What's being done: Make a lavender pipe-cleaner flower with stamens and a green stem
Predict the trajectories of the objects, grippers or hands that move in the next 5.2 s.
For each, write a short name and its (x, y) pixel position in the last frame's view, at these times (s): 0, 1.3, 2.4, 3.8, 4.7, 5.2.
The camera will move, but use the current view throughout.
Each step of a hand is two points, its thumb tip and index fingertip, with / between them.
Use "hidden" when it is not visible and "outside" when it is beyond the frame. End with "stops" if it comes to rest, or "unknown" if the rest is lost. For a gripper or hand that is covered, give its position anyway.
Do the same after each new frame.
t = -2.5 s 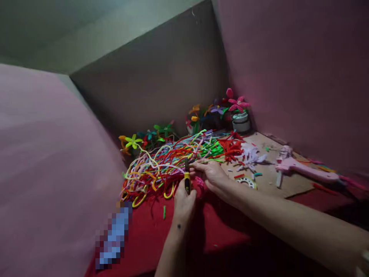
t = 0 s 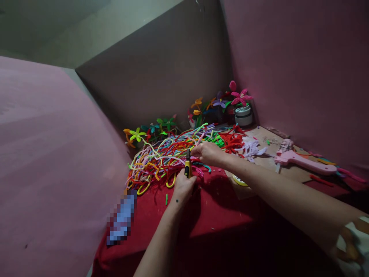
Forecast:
yellow and black pliers: (187, 165) (187, 162) (199, 169) (153, 203) (158, 210) (166, 210)
left hand: (195, 178)/(192, 176) (195, 174)/(193, 173) (200, 178)/(197, 172) (153, 209)/(151, 203) (158, 216)/(160, 213) (121, 199)/(121, 201)
right hand: (196, 155)/(192, 157) (194, 154)/(192, 154) (186, 150)/(188, 150) (153, 218)/(151, 214) (167, 219)/(163, 219) (175, 206)/(176, 208)

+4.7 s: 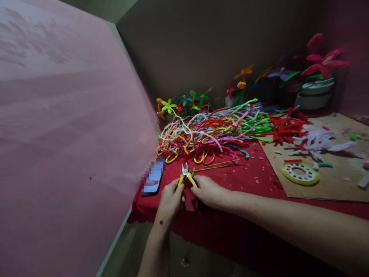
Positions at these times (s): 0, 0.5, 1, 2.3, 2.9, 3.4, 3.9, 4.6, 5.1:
yellow and black pliers: (186, 178) (194, 180) (196, 179) (196, 181) (204, 178) (197, 175) (226, 170) (208, 165) (210, 166)
thin floral wire: hidden hidden hidden hidden (246, 155) (236, 156) (239, 151) (255, 168) (257, 171)
left hand: (187, 184)/(188, 182) (152, 161)/(152, 163) unknown
right hand: (195, 188)/(190, 188) (204, 180)/(203, 182) (207, 182)/(207, 182) (202, 174)/(200, 175) (234, 131)/(225, 136) (223, 153)/(225, 156) (230, 163)/(227, 162) (231, 152)/(221, 157) (230, 155)/(224, 162)

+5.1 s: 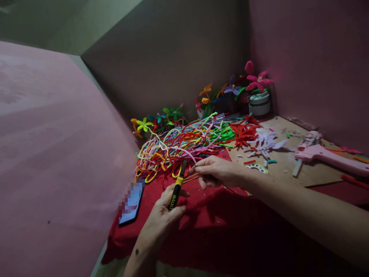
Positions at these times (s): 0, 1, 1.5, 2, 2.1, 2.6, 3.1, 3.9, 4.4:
yellow and black pliers: (179, 183) (170, 169) (185, 167) (190, 167) (190, 166) stops
thin floral wire: (218, 181) (188, 156) (193, 152) (198, 151) (199, 150) (200, 150) (201, 150) (197, 150) (199, 154)
left hand: (185, 208)/(189, 197) (181, 182)/(180, 182) (195, 178)/(194, 177) (202, 180)/(199, 177) (202, 180)/(199, 177) (204, 183)/(202, 177) (202, 175)/(193, 169) (198, 179)/(191, 167) (199, 179)/(194, 168)
right hand: (195, 170)/(191, 177) (205, 160)/(197, 156) (195, 153)/(195, 150) (198, 152)/(199, 152) (198, 152)/(200, 152) (198, 151)/(201, 152) (197, 152)/(200, 152) (201, 150)/(198, 153) (204, 158)/(200, 159)

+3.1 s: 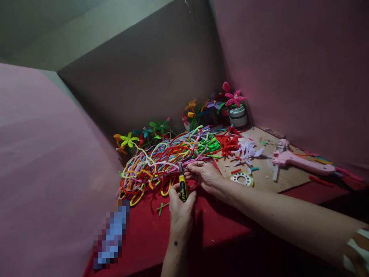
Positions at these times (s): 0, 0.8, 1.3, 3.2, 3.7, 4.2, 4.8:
yellow and black pliers: (182, 182) (180, 186) (183, 184) (183, 186) (178, 188) stops
thin floral wire: (190, 165) (186, 165) (188, 169) (187, 169) (186, 168) (185, 167) (182, 169)
left hand: (193, 191)/(183, 185) (189, 195)/(181, 183) (190, 195)/(184, 183) (186, 204)/(186, 188) (185, 197)/(184, 195) (185, 199)/(183, 192) (183, 204)/(183, 190)
right hand: (186, 166)/(190, 167) (190, 165)/(187, 168) (193, 172)/(190, 173) (191, 173)/(187, 179) (199, 137)/(195, 139) (191, 171)/(186, 169) (187, 175)/(179, 178)

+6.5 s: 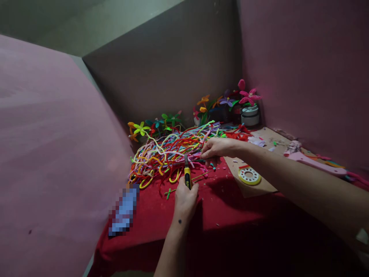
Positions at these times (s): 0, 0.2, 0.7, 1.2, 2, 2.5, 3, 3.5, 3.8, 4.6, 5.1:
yellow and black pliers: (187, 173) (189, 173) (189, 175) (188, 176) (189, 177) (188, 178) (180, 176) (184, 177) (186, 173) (185, 172) (189, 168)
thin floral wire: hidden hidden (194, 158) (192, 160) (193, 161) (193, 161) (193, 160) (193, 160) (194, 157) (212, 160) (214, 159)
left hand: (195, 184)/(192, 183) (197, 184)/(193, 183) (193, 188)/(193, 181) (195, 191)/(196, 185) (197, 192)/(196, 186) (194, 189)/(193, 185) (189, 185)/(186, 184) (191, 184)/(189, 186) (195, 186)/(191, 184) (196, 185)/(192, 182) (191, 169)/(192, 171)
right hand: (200, 158)/(205, 162) (201, 153)/(205, 158) (194, 162)/(193, 165) (196, 165)/(199, 169) (196, 166)/(198, 170) (193, 162)/(197, 168) (214, 125)/(210, 130) (200, 166)/(198, 169) (201, 163)/(198, 165) (190, 174)/(190, 174) (177, 170)/(179, 172)

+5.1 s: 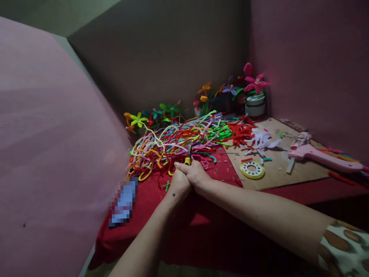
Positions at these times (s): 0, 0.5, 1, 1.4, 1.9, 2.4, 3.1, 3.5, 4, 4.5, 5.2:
yellow and black pliers: (188, 161) (190, 159) (189, 163) (147, 191) hidden hidden (150, 185) stops
thin floral wire: (214, 152) (213, 149) (229, 163) hidden hidden hidden hidden (202, 178) (202, 178) hidden hidden
yellow tape roll with white core: (253, 169) (253, 169) (253, 169) (253, 169) (258, 165) (229, 154) hidden hidden (220, 147) (224, 147) (251, 173)
left hand: (190, 161)/(192, 163) (190, 162)/(190, 161) (199, 174)/(196, 177) (156, 194)/(147, 196) (159, 172)/(159, 167) (170, 159)/(173, 156) (185, 169)/(187, 171) (176, 171)/(178, 172) (180, 168)/(180, 165) (229, 152)/(229, 159) (220, 163)/(217, 165)
right hand: (176, 163)/(178, 165) (177, 162)/(183, 168) (182, 155)/(183, 164) (212, 157)/(211, 158) (231, 163)/(226, 164) (229, 147)/(223, 149) (202, 152)/(201, 157) (211, 154)/(208, 155) (223, 151)/(217, 147) (228, 153)/(226, 144) (257, 175)/(251, 173)

